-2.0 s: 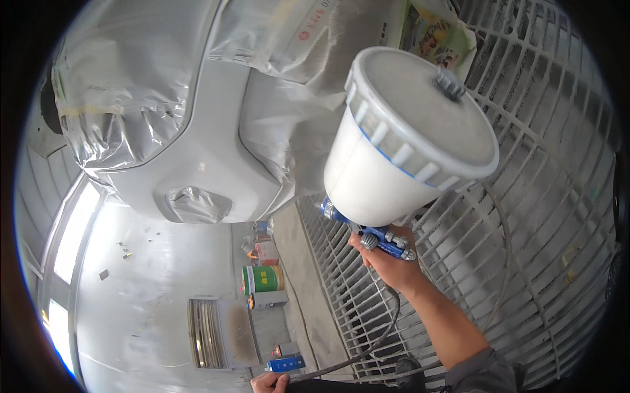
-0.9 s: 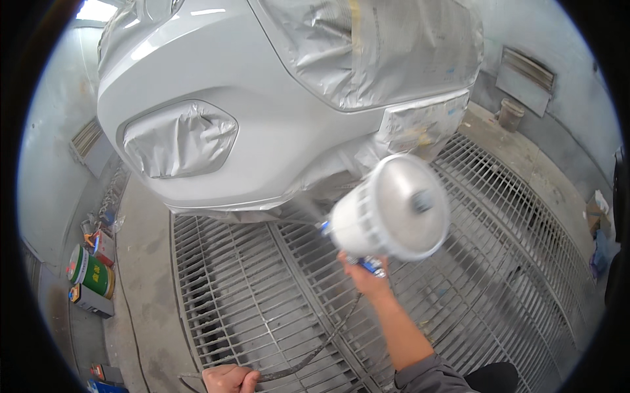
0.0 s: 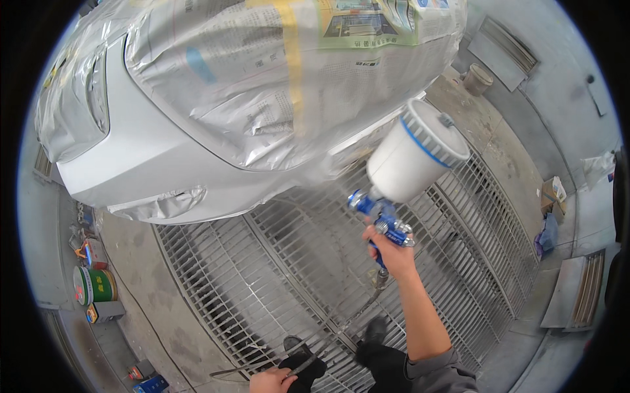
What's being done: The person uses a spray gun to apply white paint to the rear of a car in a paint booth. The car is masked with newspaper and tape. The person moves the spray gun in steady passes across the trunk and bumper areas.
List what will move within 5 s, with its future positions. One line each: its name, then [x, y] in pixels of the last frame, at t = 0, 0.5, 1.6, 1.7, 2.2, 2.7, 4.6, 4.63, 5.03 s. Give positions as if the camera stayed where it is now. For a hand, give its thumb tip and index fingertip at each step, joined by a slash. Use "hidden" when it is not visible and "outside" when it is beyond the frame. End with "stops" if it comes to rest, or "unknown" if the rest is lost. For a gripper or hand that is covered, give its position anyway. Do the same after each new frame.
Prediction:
blue spray gun with white paint cup: [399, 175] [434, 135] [483, 89] [474, 94] [410, 131] [365, 151] outside stops
paint-stained air hose: [343, 329] [391, 307] [432, 243] [434, 257] [415, 303] [444, 271] [519, 101] [517, 101] [523, 99]
left hand: [296, 378]/[293, 376] [365, 369]/[358, 365] [425, 322]/[415, 322] [424, 329]/[414, 329] [423, 357]/[415, 363] [452, 321]/[443, 323] [545, 163]/[537, 165] [546, 164]/[537, 166] [549, 156]/[541, 157]
right hand: [370, 226]/[369, 224] [418, 181]/[415, 179] [470, 115]/[468, 120] [464, 122]/[463, 128] [416, 174]/[415, 168] [416, 183]/[409, 165] outside/[502, 3] outside/[501, 1] outside

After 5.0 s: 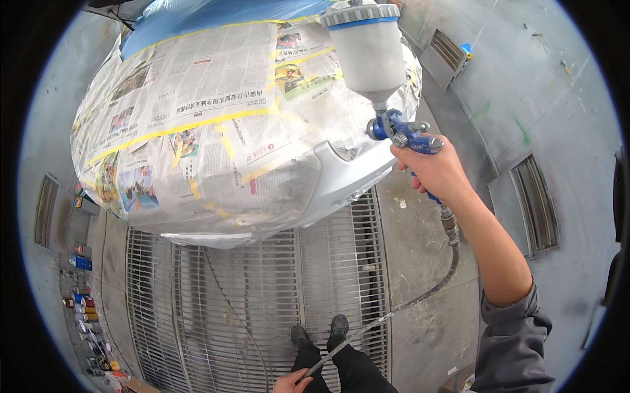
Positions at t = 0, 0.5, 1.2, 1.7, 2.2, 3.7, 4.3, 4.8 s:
blue spray gun with white paint cup: [379, 88] [391, 108] [409, 136] [312, 154] [313, 161] [273, 240] [299, 229] [258, 244]
paint-stained air hose: [396, 311] [383, 320] [377, 327] [381, 328] [364, 333] [355, 327] [343, 318] [309, 328]
left hand: [310, 379]/[307, 370] [303, 386]/[301, 377] [312, 384]/[308, 376] [301, 380]/[300, 371] [277, 375]/[279, 367] [288, 331]/[288, 328] [287, 328]/[288, 325] [283, 335]/[282, 332]
right hand: [390, 150]/[400, 162] [391, 164]/[391, 167] [404, 187]/[408, 198] [358, 217]/[361, 202] [344, 224]/[349, 212] [304, 272]/[310, 269] [321, 262]/[325, 254] [273, 274]/[275, 264]

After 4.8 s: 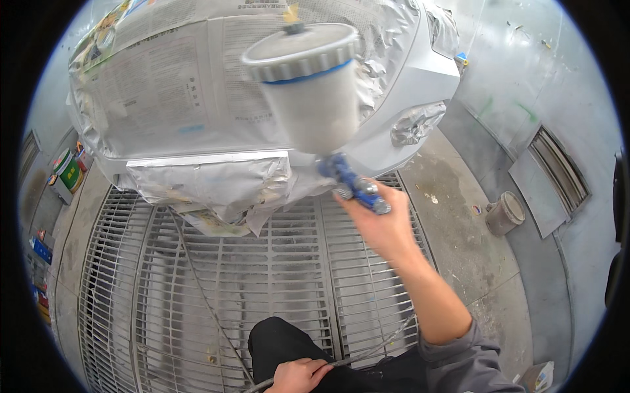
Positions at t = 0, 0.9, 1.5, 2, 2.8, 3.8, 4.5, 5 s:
blue spray gun with white paint cup: [320, 123] [481, 65] [444, 176] [390, 231] [406, 225] [341, 219] [343, 216] [345, 225]
paint-stained air hose: [379, 347] [425, 298] [379, 306] [281, 307] [288, 291] [298, 317] [268, 312] [256, 302]
left hand: [330, 368]/[325, 365] [341, 350]/[337, 345] [327, 338]/[318, 334] [312, 337]/[302, 330] [308, 341]/[302, 332] [296, 365]/[291, 361] [265, 373]/[256, 363] [249, 354]/[248, 343]
right hand: [340, 198]/[344, 179] [461, 128]/[459, 132] [411, 214]/[407, 216] [352, 247]/[352, 241] [368, 230]/[366, 230] [314, 240]/[310, 244] [303, 231]/[301, 234] [301, 233]/[302, 228]

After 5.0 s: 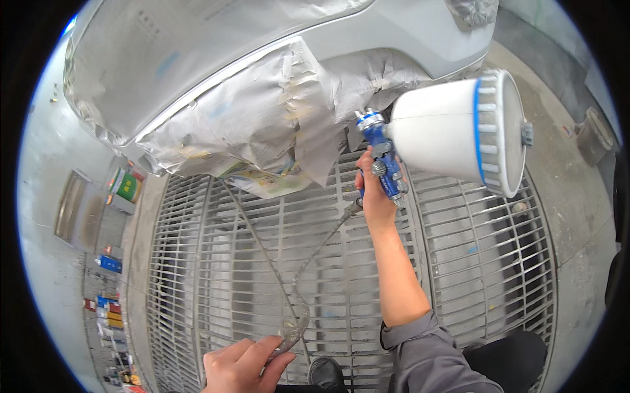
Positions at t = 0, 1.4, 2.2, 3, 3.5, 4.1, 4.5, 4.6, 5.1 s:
blue spray gun with white paint cup: [428, 138] [472, 126] [498, 130] [507, 145] [472, 139] [477, 131] [485, 143] [489, 143] [431, 144]
paint-stained air hose: [298, 275] [237, 270] [310, 277] [306, 312] [242, 272] [241, 264] [311, 289] [321, 293] [324, 309]
left hand: [284, 356]/[279, 341] [264, 347]/[253, 332] [268, 291]/[258, 285] [269, 364]/[257, 358] [254, 349]/[242, 339] [255, 337]/[247, 330] [248, 299]/[241, 298] [241, 303]/[236, 305] [220, 333]/[221, 341]
right hand: [364, 160]/[366, 154] [417, 148]/[415, 150] [438, 170]/[444, 157] [445, 183]/[445, 172] [409, 162]/[410, 156] [420, 155]/[420, 158] [422, 173]/[427, 162] [428, 172]/[429, 164] [379, 175]/[378, 173]

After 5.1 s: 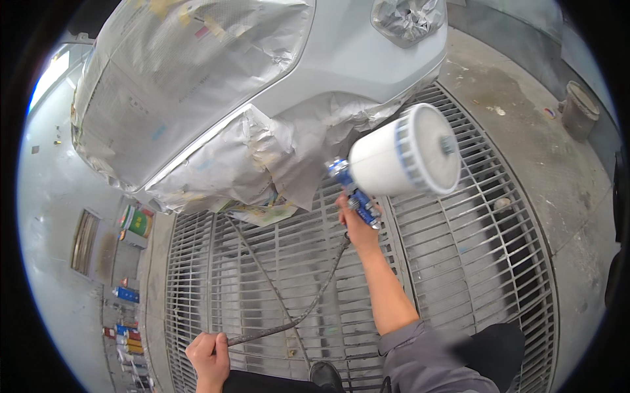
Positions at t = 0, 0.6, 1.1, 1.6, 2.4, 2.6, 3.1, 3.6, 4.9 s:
blue spray gun with white paint cup: [384, 165] [422, 166] [335, 207] [356, 184] [349, 177] [327, 181] [336, 186] [429, 175] [501, 75]
paint-stained air hose: [305, 314] [278, 286] [316, 309] [310, 301] [286, 315] [293, 308] [303, 306] [260, 286] [455, 255]
left hand: [222, 334]/[223, 341] [220, 342]/[221, 347] [287, 314]/[282, 314] [282, 316]/[278, 316] [250, 337]/[246, 333] [254, 338]/[251, 333] [264, 337]/[262, 333] [246, 336]/[244, 342] [410, 327]/[380, 334]
right hand: [340, 200]/[340, 197] [370, 179]/[368, 183] [370, 218]/[361, 195] [381, 210]/[376, 192] [375, 206]/[375, 184] [364, 198]/[361, 174] [364, 204]/[366, 181] [377, 194]/[376, 194] [485, 103]/[482, 112]

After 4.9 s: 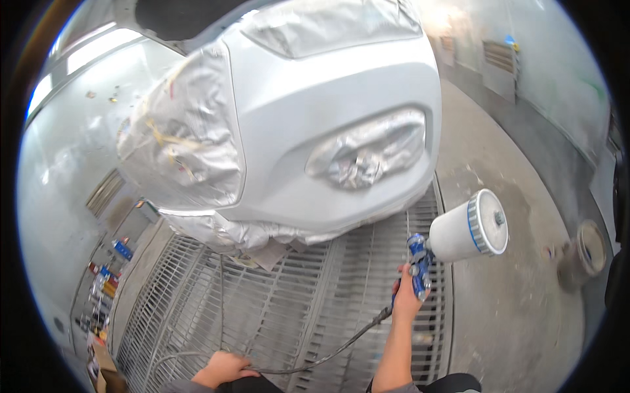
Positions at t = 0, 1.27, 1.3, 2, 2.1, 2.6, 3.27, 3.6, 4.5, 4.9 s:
blue spray gun with white paint cup: [451, 239] outside outside outside outside outside [434, 5] outside outside [312, 8]
paint-stained air hose: [327, 359] [515, 275] [517, 272] [547, 261] [546, 240] [535, 204] [545, 263] [524, 248] [421, 387] [459, 380]
left hand: [258, 377]/[243, 369] outside outside outside outside [540, 368]/[516, 374] unknown
right hand: [406, 265]/[400, 271] [498, 27]/[508, 42] [495, 26]/[506, 41] [485, 10]/[498, 20] [483, 14]/[495, 23] [470, 12]/[472, 17] [463, 18]/[473, 27] [471, 13]/[482, 24] outside/[316, 10] [323, 15]/[347, 25]

